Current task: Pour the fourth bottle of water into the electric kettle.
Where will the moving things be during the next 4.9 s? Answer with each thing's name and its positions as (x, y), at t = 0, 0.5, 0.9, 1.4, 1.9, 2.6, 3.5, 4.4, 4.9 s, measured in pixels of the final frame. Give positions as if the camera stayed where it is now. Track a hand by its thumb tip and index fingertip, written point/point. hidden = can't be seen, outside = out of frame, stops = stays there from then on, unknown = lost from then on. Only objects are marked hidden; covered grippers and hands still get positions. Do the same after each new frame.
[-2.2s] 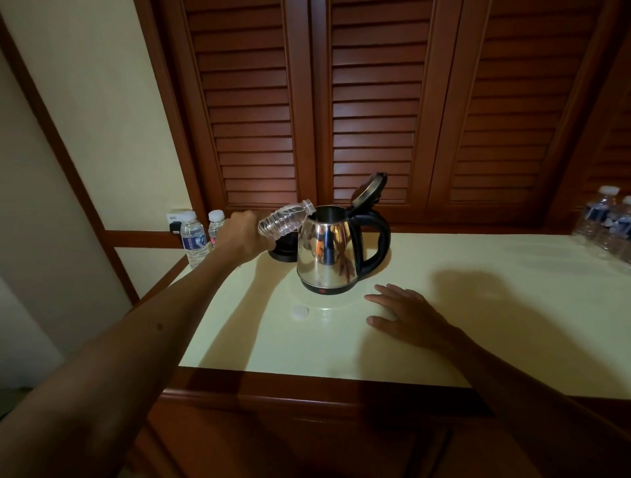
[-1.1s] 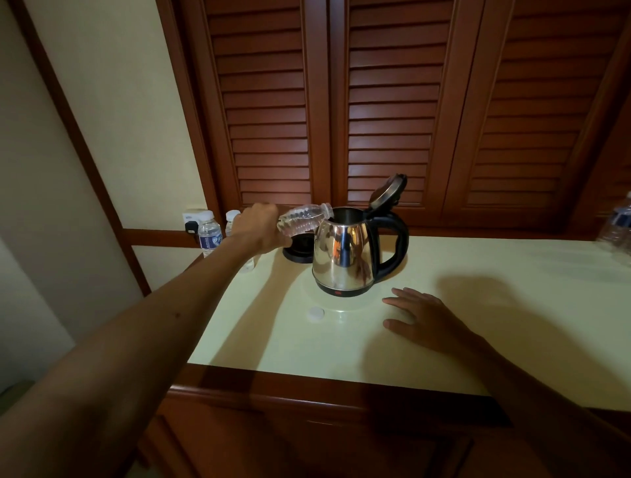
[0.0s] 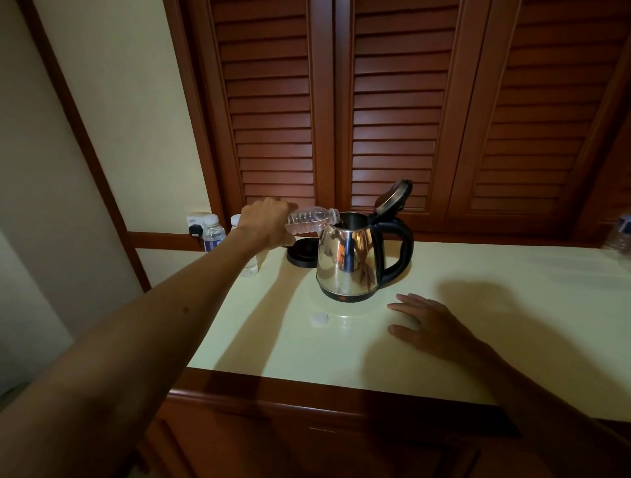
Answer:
left hand: (293, 241)/(296, 201) (292, 238)/(296, 200) (291, 234)/(297, 197) (289, 232)/(299, 198) (288, 231)/(300, 195) (292, 225)/(304, 192) (291, 215)/(310, 186) (288, 217)/(305, 187) (292, 249)/(283, 232)

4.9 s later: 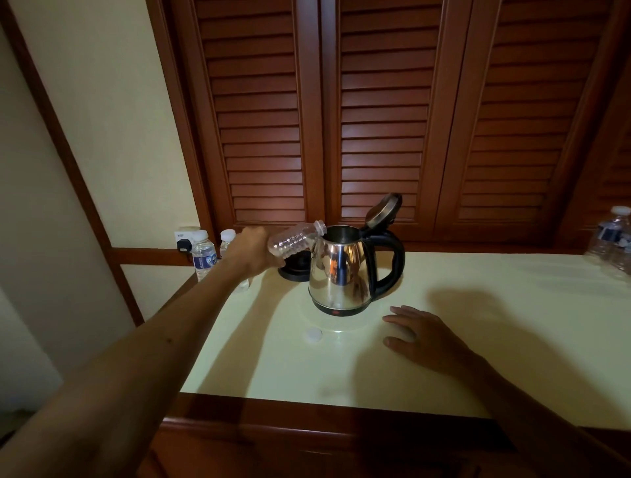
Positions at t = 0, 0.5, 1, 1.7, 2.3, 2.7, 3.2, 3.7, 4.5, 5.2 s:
clear unlabeled plastic bottle: (290, 242) (285, 284) (272, 292) (268, 289) (275, 291) (269, 289) (272, 291) (272, 290) (509, 295) (574, 241)
white bottle cap: (313, 335) (313, 335) (314, 334) (263, 261) (263, 261) (263, 262) (264, 262) (265, 262) (518, 270) (597, 213)
left hand: (283, 264)/(274, 247) (294, 313)/(282, 287) (282, 324)/(273, 292) (279, 323)/(272, 291) (280, 324)/(277, 293) (281, 323)/(277, 290) (281, 322)/(279, 292) (282, 320)/(279, 293) (450, 339)/(446, 333) (517, 283)/(480, 267)
right hand: (386, 339)/(383, 315) (375, 332)/(380, 317) (305, 341)/(305, 324) (269, 264)/(258, 253) (248, 257)/(283, 265) (268, 260)/(265, 256) (251, 257)/(279, 259) (255, 283)/(277, 271) (488, 310)/(503, 282) (562, 254)/(573, 245)

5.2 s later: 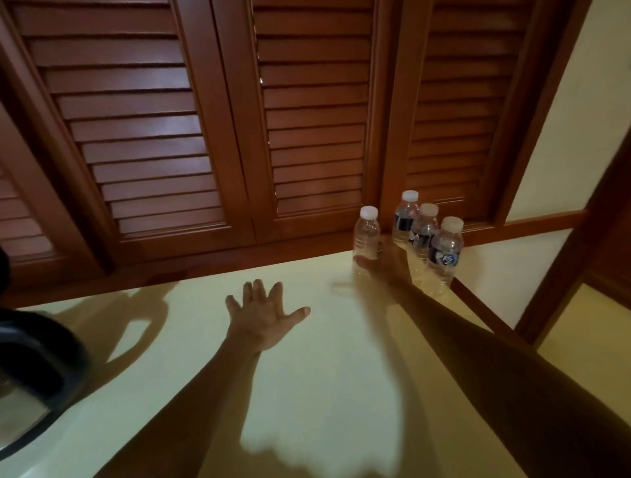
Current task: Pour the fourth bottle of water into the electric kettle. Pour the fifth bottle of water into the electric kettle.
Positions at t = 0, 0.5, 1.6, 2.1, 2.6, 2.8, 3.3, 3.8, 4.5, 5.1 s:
clear unlabeled plastic bottle: (366, 240) (366, 227) stops
left hand: (305, 308)/(277, 286) (305, 308)/(277, 284) outside/(122, 452) outside outside outside outside outside outside outside
right hand: (354, 258)/(367, 244) (353, 255)/(366, 244) (185, 414)/(208, 387) outside outside outside outside outside outside outside

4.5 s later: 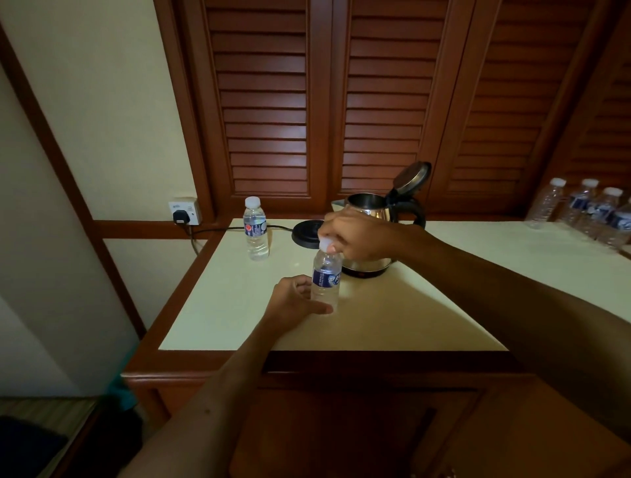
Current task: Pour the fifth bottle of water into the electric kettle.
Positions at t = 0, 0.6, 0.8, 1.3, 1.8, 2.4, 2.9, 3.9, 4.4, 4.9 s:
water bottle with blue label: (326, 278) (327, 278) (325, 276) (324, 273) (324, 274) (333, 249) (327, 216) (327, 203) (328, 199) (329, 196)
white bottle cap: (327, 242) (326, 243) (325, 241) (357, 257) (369, 298) stops
left hand: (332, 313)/(323, 290) (334, 309)/(321, 286) (333, 309)/(320, 286) (332, 309)/(319, 282) (337, 300)/(313, 258) (347, 270)/(325, 233) (329, 236)/(320, 215) (325, 215)/(333, 176) (323, 209)/(337, 175) (324, 204)/(335, 173)
right hand: (327, 251)/(331, 249) (315, 245)/(337, 248) (322, 246)/(328, 251) (354, 264)/(354, 261) (390, 302)/(386, 282) (408, 305)/(399, 287) stops

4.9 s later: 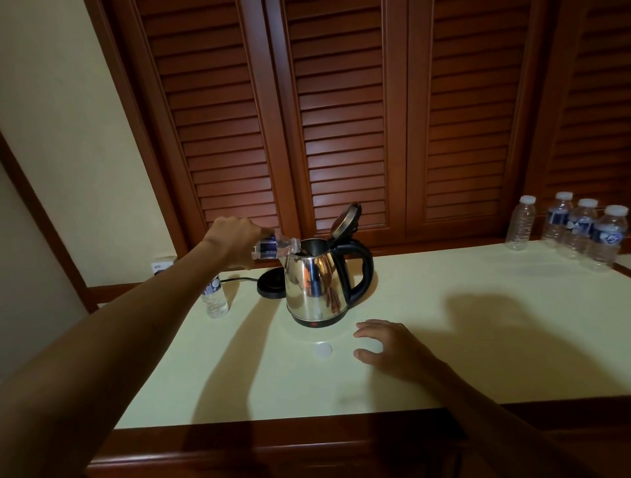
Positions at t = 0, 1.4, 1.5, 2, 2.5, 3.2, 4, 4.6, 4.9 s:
water bottle with blue label: (266, 248) (282, 236) (282, 237) (263, 262) (258, 314) (253, 318) stops
white bottle cap: (323, 349) (323, 349) (323, 349) (323, 349) (323, 349) (269, 280) (265, 284) stops
left hand: (257, 258)/(268, 226) (277, 233)/(297, 214) (276, 232)/(296, 214) (264, 285)/(261, 252) (284, 333)/(268, 299) (285, 339)/(269, 301) (283, 341)/(269, 304) stops
right hand: (355, 351)/(354, 333) (357, 349)/(355, 332) (356, 350)/(355, 332) (357, 349)/(356, 335) (310, 345)/(317, 335) (263, 284)/(255, 272) (251, 282)/(276, 282) (267, 289)/(273, 290) (254, 289)/(273, 286)

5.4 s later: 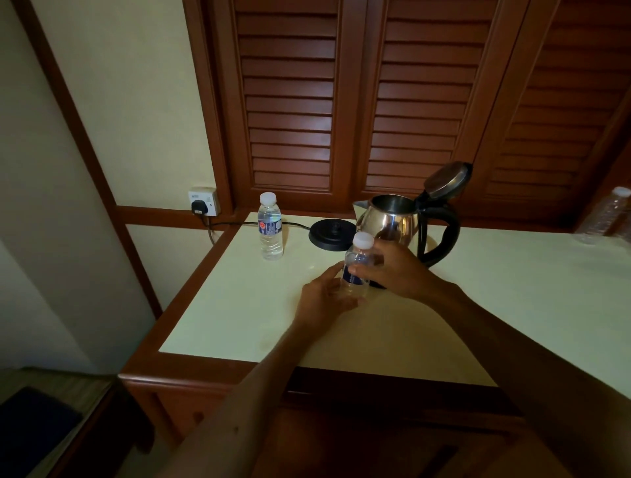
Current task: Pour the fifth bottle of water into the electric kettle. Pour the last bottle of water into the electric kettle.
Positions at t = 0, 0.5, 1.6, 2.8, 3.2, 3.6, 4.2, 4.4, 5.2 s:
water bottle with blue label: (357, 270) (500, 274) outside outside hidden hidden hidden hidden hidden
white bottle cap: (363, 239) (500, 249) outside outside hidden hidden hidden hidden hidden
water bottle with blue and red label: (270, 227) (270, 227) (270, 227) (270, 227) (270, 227) (270, 227) (305, 255) (333, 276) (332, 277)
left hand: (362, 301)/(345, 261) (402, 302)/(395, 310) (537, 269)/(517, 256) (484, 306)/(489, 314) (323, 288)/(330, 287) (287, 250)/(254, 234) (317, 284)/(305, 263) (340, 310)/(333, 281) (340, 308)/(336, 284)
right hand: (349, 269)/(350, 249) (468, 284)/(484, 260) (609, 245)/(624, 233) (523, 304)/(518, 302) (370, 311)/(371, 310) (361, 305)/(362, 301) (363, 303)/(361, 296) (363, 304)/(361, 298) (324, 244)/(344, 251)

